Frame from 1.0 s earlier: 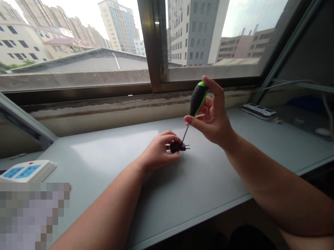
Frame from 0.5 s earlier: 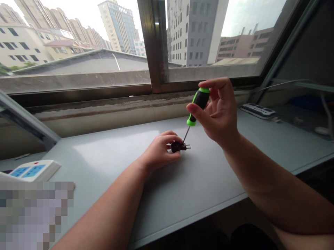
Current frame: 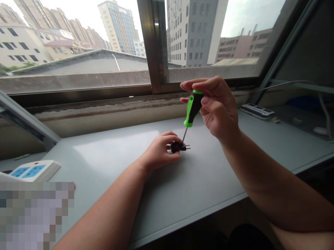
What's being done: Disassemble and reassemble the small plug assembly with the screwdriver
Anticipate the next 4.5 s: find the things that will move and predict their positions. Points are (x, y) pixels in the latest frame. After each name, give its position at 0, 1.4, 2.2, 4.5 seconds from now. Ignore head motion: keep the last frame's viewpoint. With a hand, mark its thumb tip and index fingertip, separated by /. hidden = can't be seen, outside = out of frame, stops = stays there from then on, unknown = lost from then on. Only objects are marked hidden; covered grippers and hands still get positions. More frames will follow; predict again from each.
green and black screwdriver: (191, 115) (182, 112) (179, 114) (192, 136)
dark maroon plug body: (177, 147) (177, 147) (177, 147) (169, 146)
left hand: (178, 153)/(185, 146) (178, 154)/(184, 147) (178, 154)/(184, 147) (142, 124)/(143, 127)
right hand: (199, 101)/(193, 93) (184, 95)/(187, 97) (182, 95)/(188, 100) unknown

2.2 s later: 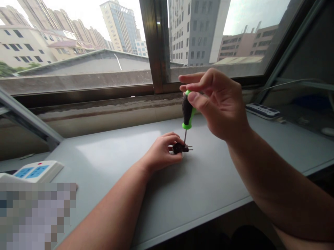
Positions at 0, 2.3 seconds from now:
dark maroon plug body: (180, 148) (171, 147)
left hand: (180, 155)/(187, 148) (143, 124)/(144, 127)

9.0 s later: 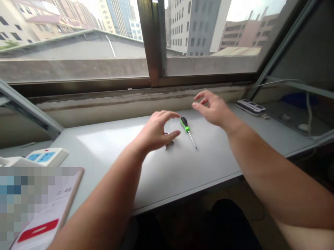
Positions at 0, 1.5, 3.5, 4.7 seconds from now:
green and black screwdriver: (188, 130) (176, 116) (174, 127) (175, 121)
left hand: (178, 129)/(180, 116) (173, 144)/(180, 137) unknown
right hand: (190, 108)/(193, 102) (169, 129)/(178, 98) (171, 126)/(168, 116) (176, 117)/(180, 111)

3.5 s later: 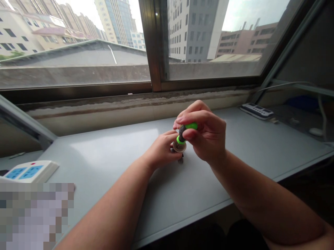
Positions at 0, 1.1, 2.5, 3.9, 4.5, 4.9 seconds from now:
green and black screwdriver: (184, 135) (184, 128) (182, 127) (183, 124) (184, 124) (189, 122)
right hand: (185, 136)/(178, 123) (190, 124)/(193, 116) (184, 128)/(184, 113) (190, 115)/(176, 102) (188, 125)/(186, 109) (194, 119)/(193, 104)

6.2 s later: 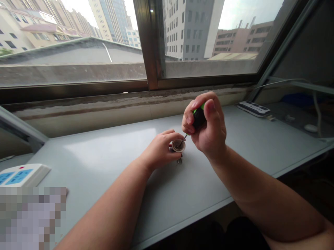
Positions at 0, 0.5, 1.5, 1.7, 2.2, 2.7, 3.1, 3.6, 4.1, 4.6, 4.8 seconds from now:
green and black screwdriver: (196, 120) (193, 121) (186, 121) (190, 119) (190, 118) (190, 117) (189, 119) (184, 121) (187, 118) stops
right hand: (208, 100)/(197, 111) (209, 103)/(201, 107) (193, 110)/(191, 100) (200, 107)/(196, 101) (189, 116)/(199, 102) (187, 117)/(197, 101) (187, 120)/(189, 100) (189, 117)/(187, 105) (193, 110)/(191, 100) (201, 107)/(195, 101) (195, 109)/(193, 101)

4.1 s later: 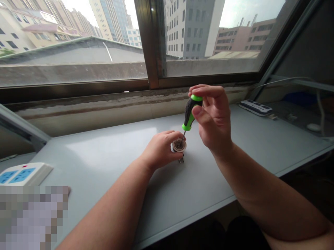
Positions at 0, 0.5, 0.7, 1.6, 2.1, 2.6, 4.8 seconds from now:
green and black screwdriver: (189, 117) (192, 117) (190, 118) (211, 105) (193, 134) (194, 139) (196, 138)
dark maroon plug body: (181, 158) (181, 157) (181, 157) (181, 157) (181, 155) (179, 151) (178, 148)
white lamp socket cup: (179, 145) (179, 145) (179, 145) (179, 145) (177, 141) (166, 133) (160, 136)
left hand: (179, 153)/(184, 145) (179, 153)/(184, 145) (179, 153)/(184, 145) (179, 153)/(183, 144) (179, 146)/(183, 137) (170, 138)/(171, 129) (183, 154)/(183, 147)
right hand: (195, 108)/(193, 98) (204, 105)/(197, 99) (198, 107)/(195, 99) (223, 90)/(230, 71) (182, 122)/(183, 118) (182, 130)/(182, 126) unknown

